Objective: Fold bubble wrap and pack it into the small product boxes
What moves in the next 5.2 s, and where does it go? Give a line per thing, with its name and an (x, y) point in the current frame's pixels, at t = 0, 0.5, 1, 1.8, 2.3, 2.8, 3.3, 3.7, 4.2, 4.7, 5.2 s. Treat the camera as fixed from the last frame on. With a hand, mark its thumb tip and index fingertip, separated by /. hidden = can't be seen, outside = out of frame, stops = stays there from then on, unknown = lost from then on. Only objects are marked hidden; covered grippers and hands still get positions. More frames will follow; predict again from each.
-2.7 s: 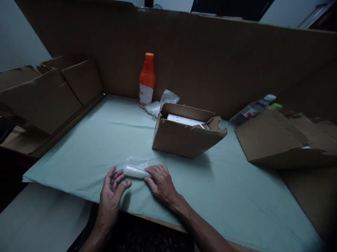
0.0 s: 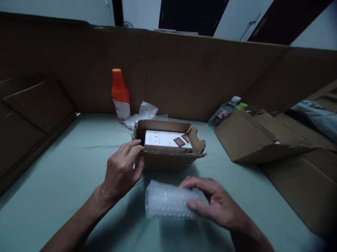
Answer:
rolled bubble wrap sheet: (171, 201) (161, 124) (149, 131) (140, 139) (141, 135) (141, 137) stops
small open cardboard box with white product: (167, 148) (168, 148) (166, 148) (161, 149) (160, 149) (160, 149) (166, 149) (169, 150) (167, 147) (179, 153) (162, 164)
left hand: (140, 154)/(145, 150) (136, 155)/(140, 152) (133, 155)/(138, 152) (133, 157)/(138, 154) (133, 157)/(138, 155) (132, 156)/(127, 141) (139, 159)/(136, 141) (141, 159)/(137, 141) (141, 157)/(139, 147) (150, 166)/(146, 152) (132, 184)/(128, 168)
right hand: (186, 202)/(179, 195) (168, 116)/(169, 121) (153, 123)/(154, 125) (137, 128)/(139, 128) (140, 135)/(139, 134) (139, 133)/(142, 132) (147, 138)/(138, 135) (152, 138)/(144, 135) (205, 150)/(199, 138) (194, 170)/(193, 162) (180, 181)/(179, 167)

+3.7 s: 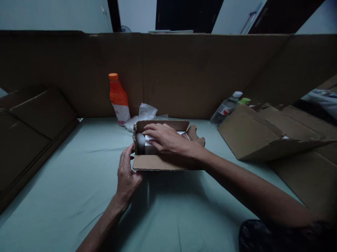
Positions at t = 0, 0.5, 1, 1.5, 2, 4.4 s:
small open cardboard box with white product: (166, 151) (165, 148) (179, 154) (159, 167) (159, 180) (112, 188)
left hand: (139, 161)/(135, 144) (140, 160)/(138, 149) (150, 168)/(145, 154) (131, 187)/(128, 171) (127, 204)/(122, 188) (94, 216)/(90, 199)
right hand: (149, 140)/(141, 137) (205, 149)/(199, 137) (195, 171)/(194, 162) (181, 182)/(179, 167) (183, 196)/(184, 160) (147, 193)/(150, 153)

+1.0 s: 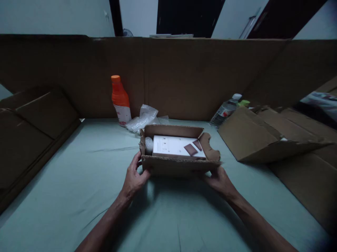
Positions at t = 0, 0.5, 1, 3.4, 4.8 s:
small open cardboard box with white product: (178, 154) (159, 167) (159, 179) (117, 184) (71, 120)
small open cardboard box with white product: (251, 135) (251, 135) (251, 135) (251, 135) (146, 119)
left hand: (150, 168)/(146, 154) (131, 186)/(128, 171) (127, 203)/(122, 187) (95, 215)/(91, 198) unknown
right hand: (194, 171)/(194, 163) (180, 182)/(179, 168) (182, 195)/(183, 161) (147, 192)/(150, 153) (90, 141)/(91, 128)

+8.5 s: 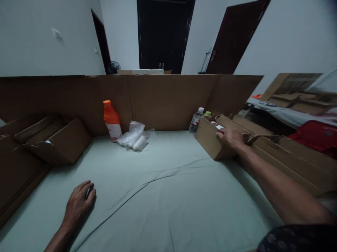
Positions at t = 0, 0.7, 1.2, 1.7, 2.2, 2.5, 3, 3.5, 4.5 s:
small open cardboard box with white product: hidden (155, 173) (155, 156) (158, 153) (156, 152) (154, 151) (153, 152) stops
folded bubble wrap sheet: (133, 133) (133, 133) (133, 133) (133, 133) (123, 138) (111, 165) (103, 191) (116, 202) (138, 217)
left hand: (94, 189)/(93, 184) (120, 196)/(115, 181) (136, 174)/(134, 161) (125, 148)/(125, 144) (111, 146)/(112, 147) (101, 186)/(102, 189) (94, 228)/(97, 220) (125, 247)/(131, 247) (107, 235)/(106, 222)
right hand: (214, 126)/(219, 134) (193, 162)/(187, 158) (173, 158)/(170, 160) (173, 158)/(170, 157) (172, 157)/(169, 159) (171, 157)/(169, 158) (171, 157)/(168, 156) (175, 155)/(175, 154) (173, 204)/(173, 188)

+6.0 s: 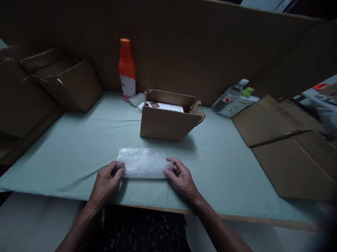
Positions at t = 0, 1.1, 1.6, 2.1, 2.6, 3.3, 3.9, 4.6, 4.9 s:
folded bubble wrap sheet: (145, 164) (143, 170) (145, 172) (149, 173) (148, 170) (148, 168) (151, 177) (151, 186) (150, 190)
left hand: (123, 167)/(125, 165) (130, 147)/(134, 140) (118, 197)/(135, 184) (138, 193)/(147, 188) (141, 184)/(143, 180) (141, 187)/(143, 178) (140, 176)/(140, 171) (144, 182)/(145, 174) (146, 183)/(146, 178)
right hand: (164, 169)/(164, 158) (157, 186)/(156, 166) (153, 186)/(148, 182) (163, 184)/(158, 184) (156, 175)/(152, 172) (154, 183)/(149, 178) (157, 176)/(157, 164) (154, 183)/(154, 178) (152, 190)/(148, 179)

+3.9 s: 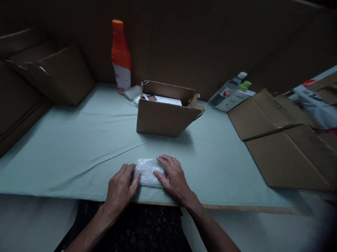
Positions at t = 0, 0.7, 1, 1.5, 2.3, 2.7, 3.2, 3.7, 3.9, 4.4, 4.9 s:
small open cardboard box with white product: (167, 110) (167, 110) (167, 110) (167, 110) (167, 110) (167, 110) (167, 110) (167, 110) (169, 111) (148, 113) (124, 123)
folded bubble wrap sheet: (149, 173) (149, 183) (149, 186) (180, 146) (194, 105) (192, 104) (188, 104) stops
left hand: (138, 172)/(137, 167) (142, 179)/(142, 170) (144, 179)/(144, 174) (144, 142)/(146, 141) (148, 143)/(150, 143) (148, 144)/(151, 143) (148, 144)/(151, 144) (139, 133)/(136, 124) (144, 122)/(137, 109) (132, 134)/(124, 123) (104, 142)/(94, 131)
right hand: (155, 171)/(155, 159) (152, 179)/(152, 173) (150, 186)/(146, 175) (187, 146)/(180, 138) (191, 104)/(187, 104) (189, 101)/(186, 100) (192, 102)/(185, 104) (220, 108)/(216, 106) (188, 124)/(190, 116) (176, 131)/(174, 123) (149, 135)/(148, 121)

